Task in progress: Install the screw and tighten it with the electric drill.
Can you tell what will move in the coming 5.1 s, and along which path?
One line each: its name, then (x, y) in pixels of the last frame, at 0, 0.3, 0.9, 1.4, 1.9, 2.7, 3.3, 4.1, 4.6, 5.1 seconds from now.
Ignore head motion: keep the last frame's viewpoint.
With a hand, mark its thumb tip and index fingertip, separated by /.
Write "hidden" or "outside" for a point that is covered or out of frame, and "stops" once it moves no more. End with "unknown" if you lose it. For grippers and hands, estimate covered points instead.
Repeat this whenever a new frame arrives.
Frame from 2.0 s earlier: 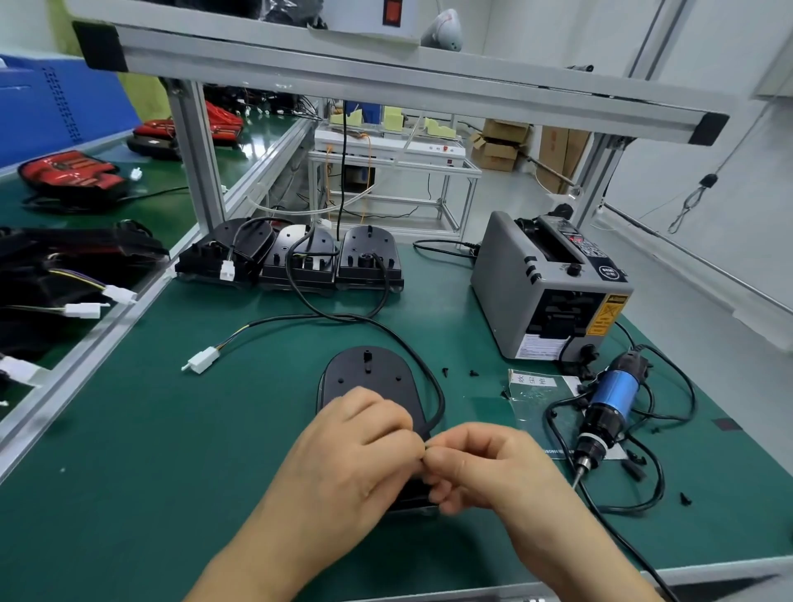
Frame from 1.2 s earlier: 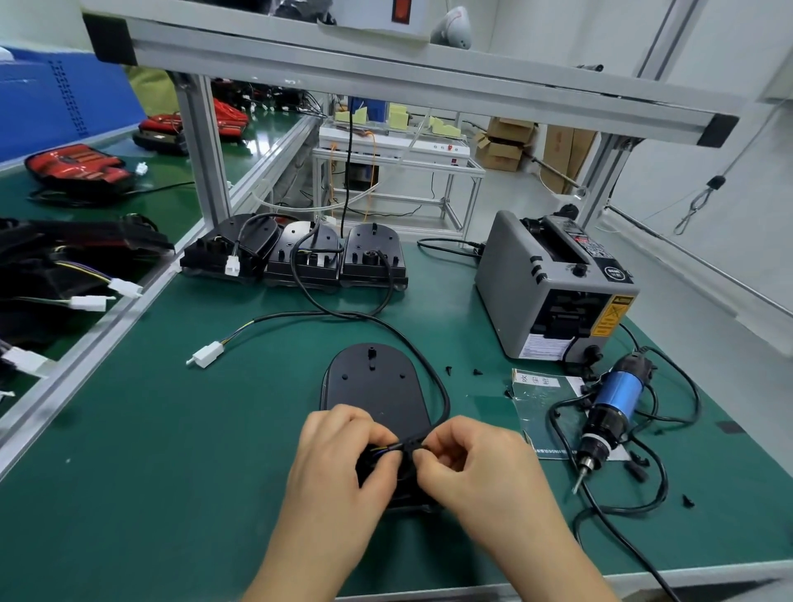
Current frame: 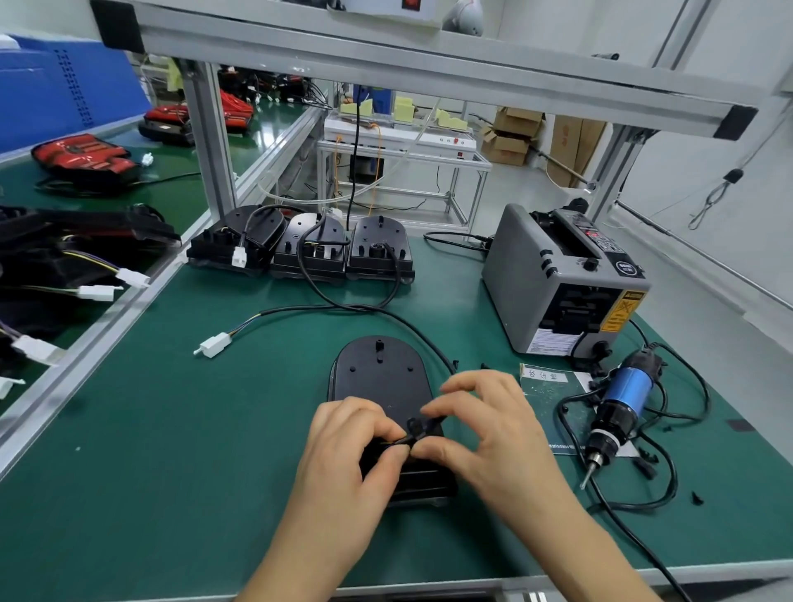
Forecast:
small black screw: (517, 387) (517, 387) (517, 387) (517, 387) (511, 381) (432, 429) (414, 441) stops
left hand: (404, 449)/(405, 447) (406, 451)/(409, 446) (426, 468)/(415, 432) (427, 468)/(419, 442) (420, 468)/(420, 442) (420, 468)/(420, 442) (417, 468)/(419, 444) (416, 464)/(418, 427) (413, 460)/(412, 424) (413, 459)/(416, 417)
right hand: (406, 444)/(422, 416) (411, 439)/(407, 431) (419, 434)/(426, 455) (413, 446)/(423, 461) (512, 374)/(531, 388) (436, 430)/(444, 416) (420, 448)/(424, 447) (407, 440)/(408, 436) (401, 418)/(405, 415) (409, 422)/(418, 425)

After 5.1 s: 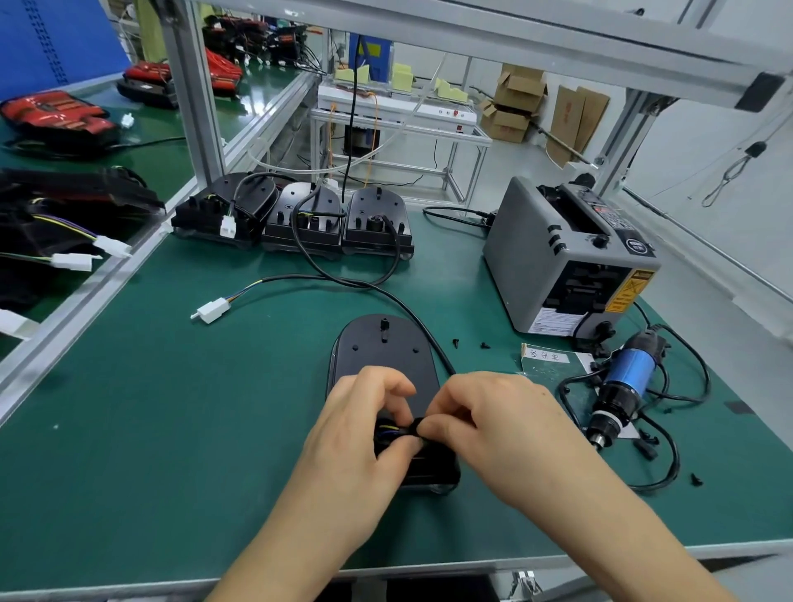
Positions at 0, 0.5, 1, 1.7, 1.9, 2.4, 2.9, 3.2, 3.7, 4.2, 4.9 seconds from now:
left hand: (414, 440)/(419, 398) (418, 436)/(417, 394) (418, 445)/(412, 438) (415, 443)/(411, 438) (419, 442)/(416, 439) (405, 440)/(408, 432) (413, 447)/(408, 440) (408, 447)/(397, 424) (408, 443)/(401, 423) (398, 439)/(399, 446) (388, 442)/(396, 438)
right hand: (411, 403)/(419, 406) (410, 417)/(410, 412) (411, 424)/(423, 427) (417, 427)/(425, 436) (413, 428)/(428, 437) (411, 426)/(422, 430) (411, 433)/(419, 431) (414, 436)/(428, 435) (410, 435)/(418, 432) (404, 429)/(406, 424) (397, 422)/(410, 419)

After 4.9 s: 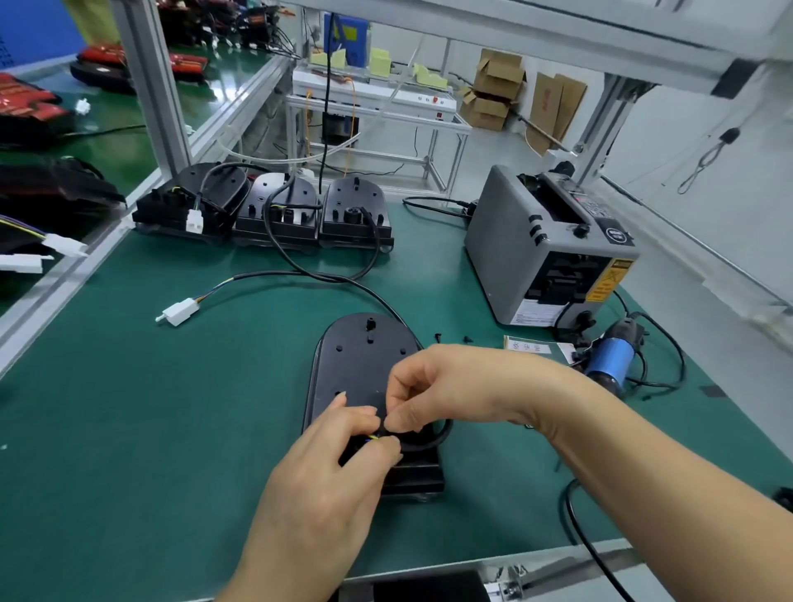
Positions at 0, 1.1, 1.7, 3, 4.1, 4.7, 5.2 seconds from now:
blue and black electric drill: (608, 365) (616, 375) (626, 312) (477, 238) (392, 239) (556, 244) (635, 330)
left hand: (369, 446)/(378, 441) (385, 449)/(387, 446) (384, 447)/(388, 447) (379, 446)/(387, 440) (379, 449)/(383, 449) (384, 450)/(386, 449) (398, 453)/(396, 449)
right hand: (378, 425)/(392, 423) (605, 346)/(620, 375) (642, 264)/(613, 273) (494, 181)/(479, 183) (409, 192)/(405, 195) (585, 179)/(551, 192) (648, 289)/(634, 320)

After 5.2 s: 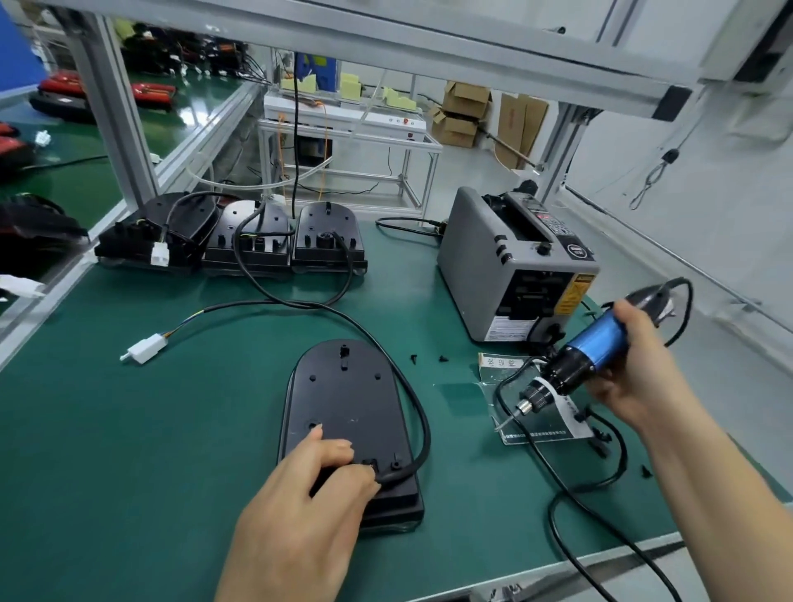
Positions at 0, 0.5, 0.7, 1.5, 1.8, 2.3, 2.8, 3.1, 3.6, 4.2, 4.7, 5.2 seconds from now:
blue and black electric drill: (593, 346) (571, 376) (568, 378) (571, 390) stops
small piece of black tape: hidden hidden hidden hidden hidden hidden hidden (543, 294) (425, 348) (323, 424) stops
left hand: (372, 485)/(371, 480) (375, 488)/(373, 484) (373, 487)/(372, 482) (368, 481)/(366, 482) (369, 478)/(366, 485) (376, 471)/(373, 489) (375, 481)/(372, 490) (373, 487)/(370, 491) (296, 423)/(319, 410) (291, 432)/(290, 386) stops
right hand: (608, 302)/(598, 332) (562, 337)/(567, 375) (554, 345)/(563, 385) (563, 354)/(602, 388) (564, 354)/(605, 388) (538, 306)/(539, 310) (541, 290)/(542, 297) (543, 292)/(545, 298) (419, 341)/(427, 348) (307, 418)/(315, 427) (307, 416)/(317, 426) (302, 413)/(316, 423)

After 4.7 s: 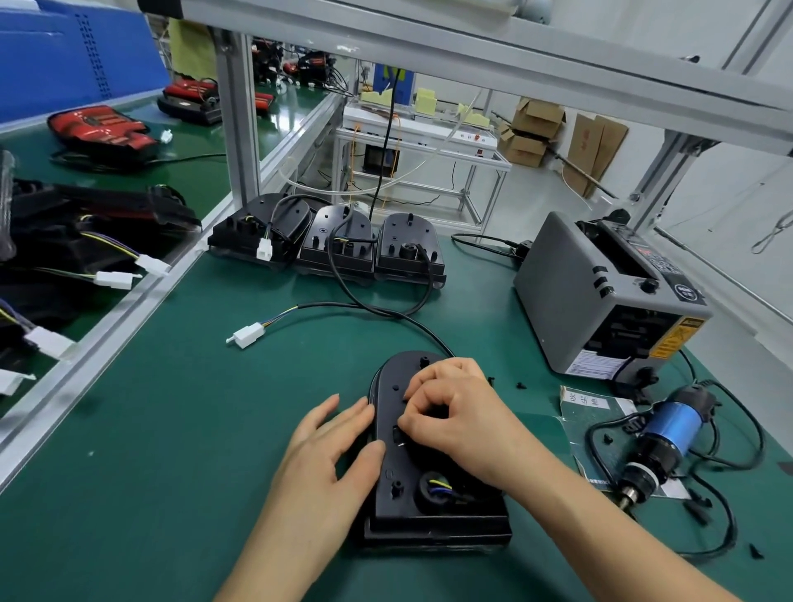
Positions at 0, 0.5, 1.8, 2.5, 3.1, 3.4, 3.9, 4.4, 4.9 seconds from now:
left hand: (378, 439)/(378, 390) (378, 440)/(378, 391) (354, 467)/(403, 436) (348, 429)/(410, 409) (333, 311)/(332, 288) (390, 300)/(382, 296) (414, 285)/(413, 283) (507, 234)/(515, 220) (339, 349)/(348, 321)
right hand: (396, 424)/(410, 437) (391, 421)/(407, 433) (450, 423)/(421, 405) (476, 424)/(461, 403) (490, 409)/(496, 374) (497, 407)/(491, 380) (509, 402)/(503, 374) (520, 403)/(516, 387) (487, 427)/(494, 397)

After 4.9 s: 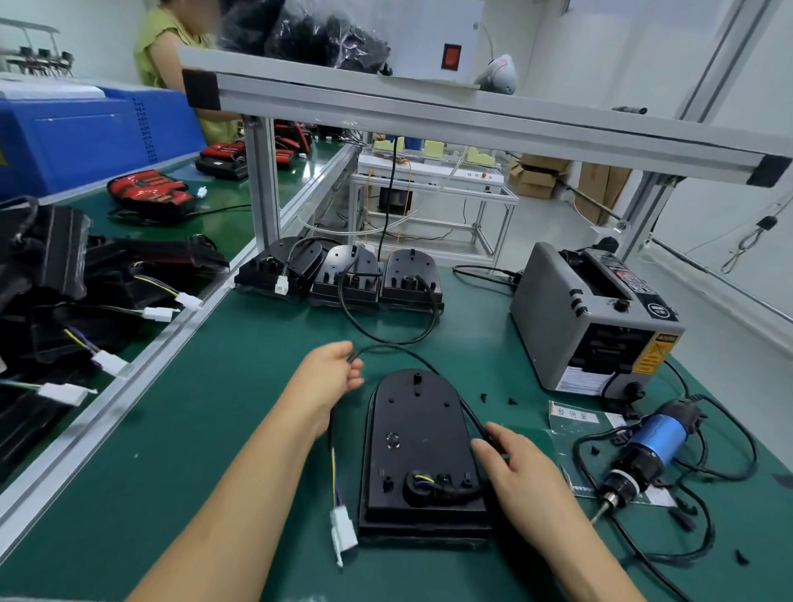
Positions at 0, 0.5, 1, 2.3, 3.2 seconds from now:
left hand: (343, 368)/(352, 344) (354, 441)/(327, 448) (380, 454)/(362, 417) unknown
right hand: (474, 435)/(483, 410) (458, 440)/(468, 419) (460, 432)/(444, 426) unknown

